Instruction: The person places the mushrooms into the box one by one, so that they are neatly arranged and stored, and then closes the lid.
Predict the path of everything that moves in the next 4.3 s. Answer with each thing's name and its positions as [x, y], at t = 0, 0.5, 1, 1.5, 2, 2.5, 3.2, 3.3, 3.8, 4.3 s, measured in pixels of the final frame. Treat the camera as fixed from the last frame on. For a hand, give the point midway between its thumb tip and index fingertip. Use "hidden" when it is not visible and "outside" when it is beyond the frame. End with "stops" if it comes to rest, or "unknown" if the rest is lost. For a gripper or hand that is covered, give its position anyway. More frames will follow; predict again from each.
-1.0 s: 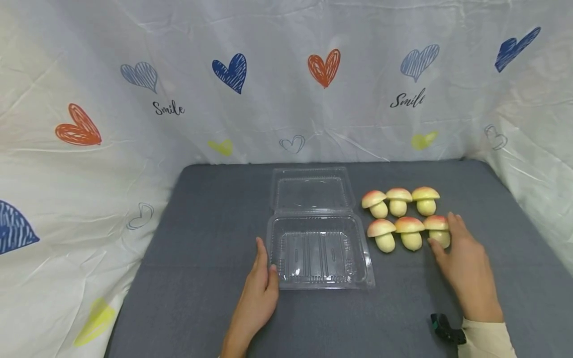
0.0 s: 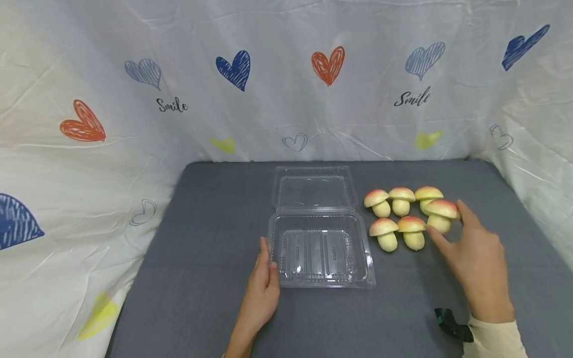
yellow toy mushroom with red-tinted cap: [441, 214] [368, 217] [325, 229] [309, 232] [301, 233] [298, 233] [290, 234] stops
right hand: [442, 215] [369, 219] [325, 230] [308, 235] [300, 237] [296, 237] [288, 239] [288, 239] [290, 237] [302, 230]

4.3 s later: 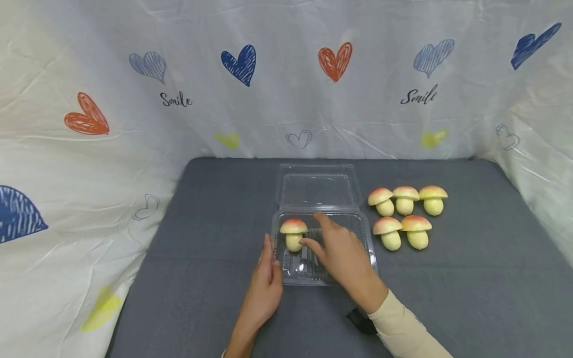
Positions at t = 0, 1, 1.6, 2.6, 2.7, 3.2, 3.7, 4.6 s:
yellow toy mushroom with red-tinted cap: [416, 230] [416, 230] [416, 230] [417, 229] [418, 229] [423, 231] [430, 219] [381, 212]
right hand: [306, 228] [381, 198] [421, 210] [414, 230] [415, 231] [421, 230] [431, 220] [383, 217]

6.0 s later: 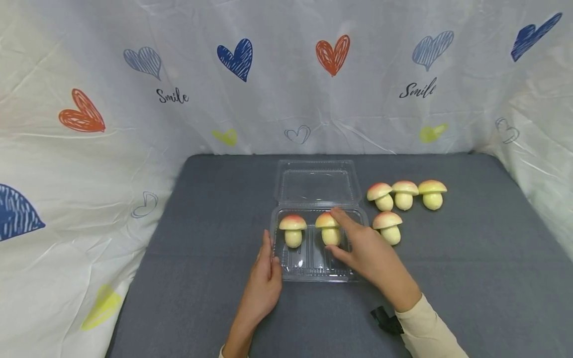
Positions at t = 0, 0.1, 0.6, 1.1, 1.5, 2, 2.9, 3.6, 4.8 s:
right hand: [328, 229] [327, 229] [320, 229] [318, 230] [318, 231] [318, 232] [332, 218] [384, 215] [395, 227]

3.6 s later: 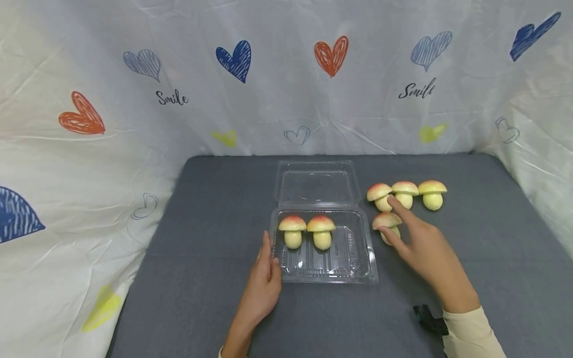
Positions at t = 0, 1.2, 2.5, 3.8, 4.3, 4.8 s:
yellow toy mushroom with red-tinted cap: [388, 227] [388, 227] [390, 227] [365, 223] [355, 226] [348, 227]
right hand: [383, 215] [394, 228] [388, 229] [365, 227] [353, 231] [346, 231]

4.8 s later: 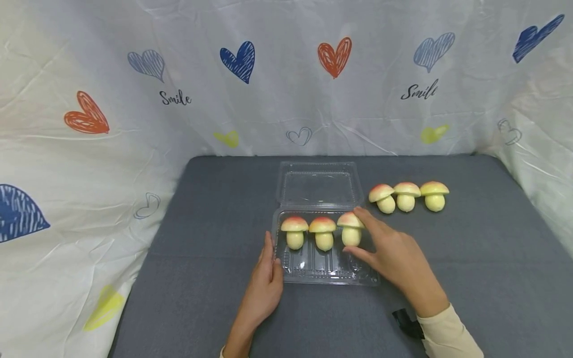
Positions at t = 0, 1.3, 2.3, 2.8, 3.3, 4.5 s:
right hand: [349, 232] [343, 231] [340, 235] [340, 237] [339, 236] [403, 195]

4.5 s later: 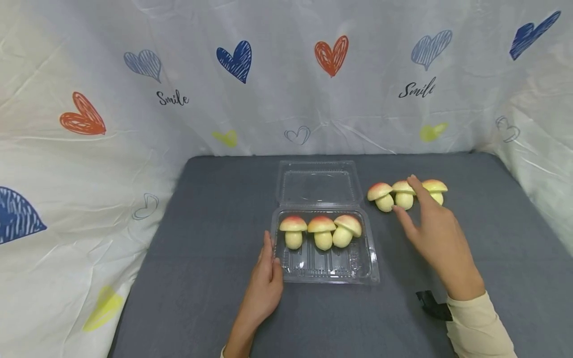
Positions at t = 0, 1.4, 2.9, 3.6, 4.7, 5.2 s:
yellow toy mushroom with red-tinted cap: [435, 191] [435, 191] [431, 192] [436, 193] [427, 182] [411, 190]
right hand: [401, 194] [440, 196] [433, 191] [437, 195] [430, 185] [414, 196]

